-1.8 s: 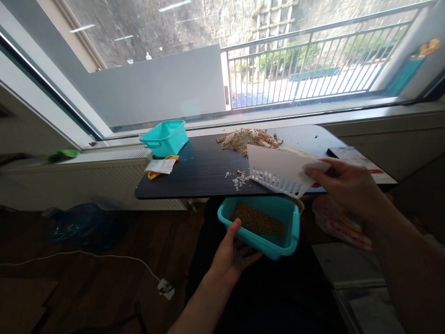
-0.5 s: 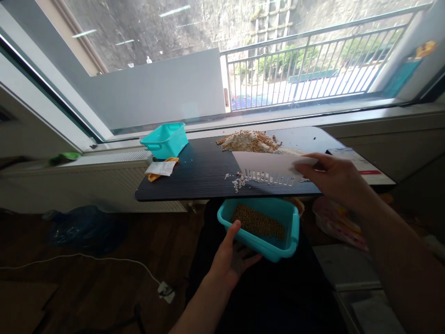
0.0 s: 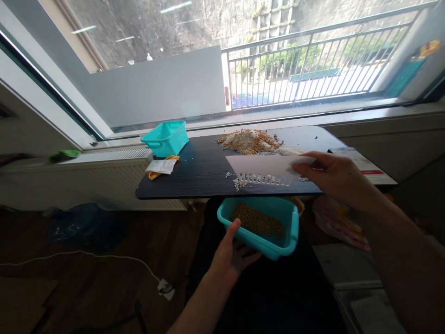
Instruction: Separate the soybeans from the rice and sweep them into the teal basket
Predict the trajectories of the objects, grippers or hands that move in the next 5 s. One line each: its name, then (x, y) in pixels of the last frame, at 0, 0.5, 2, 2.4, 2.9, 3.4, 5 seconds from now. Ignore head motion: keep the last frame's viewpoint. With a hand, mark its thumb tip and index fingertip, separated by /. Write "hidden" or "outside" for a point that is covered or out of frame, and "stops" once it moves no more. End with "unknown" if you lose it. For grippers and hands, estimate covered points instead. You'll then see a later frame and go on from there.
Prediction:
white slotted plastic scraper: (264, 171) (264, 175) (290, 162) (289, 166) (291, 173) (287, 169) (309, 151)
right hand: (292, 164)/(292, 166) (295, 169)/(293, 169) (313, 160)/(313, 158) (319, 164)/(318, 161) (323, 171)/(324, 171) (311, 172)/(310, 169) (323, 154)/(322, 154)

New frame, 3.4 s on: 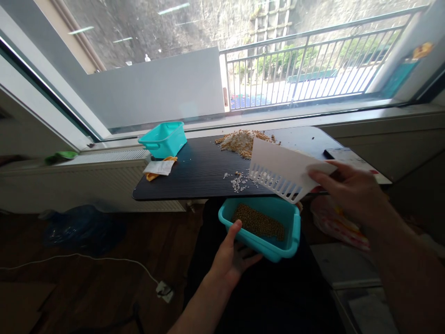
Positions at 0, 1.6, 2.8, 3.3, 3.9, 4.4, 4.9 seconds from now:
teal basket with soybeans: (261, 226) (258, 227) (252, 225) stops
white slotted plastic scraper: (285, 170) (307, 152) (255, 166) (250, 170) (259, 175) (240, 176) (289, 160)
left hand: (238, 219)/(244, 222) (235, 219)/(243, 223) (230, 218)/(239, 222) (227, 218)/(236, 222) (226, 218)/(234, 222) (226, 219)/(235, 222) (229, 220)/(237, 224)
right hand: (309, 172)/(307, 170) (320, 154)/(320, 154) (276, 160)/(275, 160) (276, 165)/(277, 166) (284, 171)/(285, 170) (257, 174)/(255, 172) (306, 163)/(304, 162)

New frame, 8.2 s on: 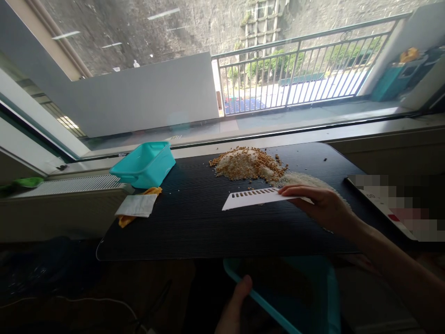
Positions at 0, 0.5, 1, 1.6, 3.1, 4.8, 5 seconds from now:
teal basket with soybeans: (285, 293) (285, 292) (282, 292) (241, 293) (279, 292) (274, 295) (267, 296)
white slotted plastic scraper: (257, 197) (258, 205) (252, 190) (230, 216) (262, 184) (240, 209) (246, 219)
small heap of soybeans and rice: hidden hidden (256, 206) (256, 206) (256, 206) (265, 222) (271, 224)
left hand: (242, 269)/(256, 276) (248, 270)/(261, 275) (245, 269)/(257, 272) (212, 277)/(227, 276) (242, 268)/(253, 269) (235, 264)/(249, 269) (226, 269)/(243, 274)
right hand: (287, 198)/(281, 196) (292, 208)/(284, 205) (281, 189)/(276, 187) (266, 208)/(258, 207) (289, 192)/(282, 187) (268, 199)/(262, 199) (276, 205)/(269, 206)

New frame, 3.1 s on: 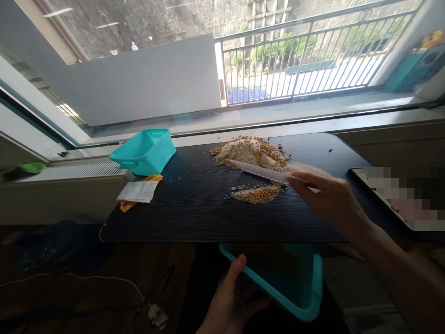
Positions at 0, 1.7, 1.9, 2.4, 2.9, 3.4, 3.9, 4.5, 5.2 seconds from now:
teal basket with soybeans: (275, 276) (270, 278) (263, 279) (266, 274) (275, 266) (274, 268) (273, 270) stops
white slotted plastic scraper: (264, 173) (241, 197) (246, 206) (286, 193) (325, 222) (333, 255) (315, 235) (306, 235) (280, 231)
small heap of soybeans and rice: (257, 194) (265, 210) (271, 212) (257, 210) (257, 210) (257, 210) (255, 210) (252, 209) (251, 208)
left hand: (241, 252)/(252, 255) (234, 249)/(247, 254) (225, 253)/(242, 258) (232, 251)/(246, 254) (246, 251)/(253, 251) (247, 254)/(253, 253) (247, 260)/(253, 257) (245, 261)/(253, 260) (243, 259)/(251, 259)
right hand: (291, 180)/(285, 176) (269, 187)/(263, 187) (277, 193)/(270, 194) (323, 200)/(314, 195) (392, 269)/(380, 247) (425, 327)/(402, 296) (384, 277)/(371, 263) (374, 269)/(352, 248) (340, 262)/(322, 245)

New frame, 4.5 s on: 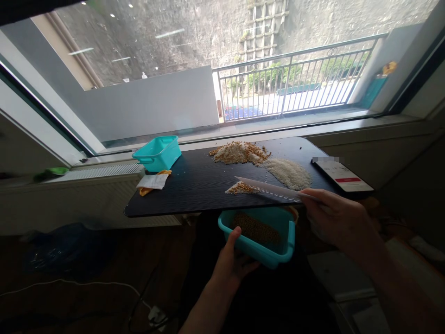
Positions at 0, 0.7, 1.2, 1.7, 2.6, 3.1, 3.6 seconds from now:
teal basket with soybeans: (258, 235) (257, 235) (253, 235) (248, 236) (263, 238) stops
white slotted plastic scraper: (271, 190) (255, 190) (249, 194) (271, 183) (264, 187) (279, 194) (277, 196)
left hand: (237, 226)/(244, 232) (235, 226)/(243, 232) (232, 225)/(241, 231) (227, 229)/(235, 233) (239, 229)/(248, 236) stops
right hand: (303, 198)/(297, 194) (287, 198)/(280, 195) (280, 197)/(275, 195) (301, 190)/(298, 187) (292, 188)/(288, 184) (312, 197)/(311, 202) (309, 200)/(306, 198)

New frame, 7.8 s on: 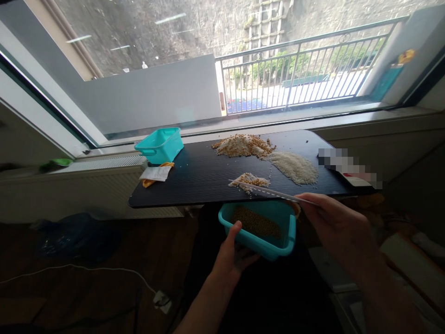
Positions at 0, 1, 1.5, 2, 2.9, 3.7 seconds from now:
teal basket with soybeans: (258, 229) (247, 229) (261, 233) stops
white slotted plastic scraper: (269, 192) (254, 209) (285, 184) (281, 184) (280, 193) (278, 199)
left hand: (237, 221)/(244, 224) (229, 222)/(235, 225) (239, 225)/(247, 230) stops
right hand: (301, 205)/(295, 199) (298, 221)/(288, 213) (316, 197)/(311, 190) (314, 195)/(308, 190) (311, 200)/(304, 196) (319, 208)/(310, 205)

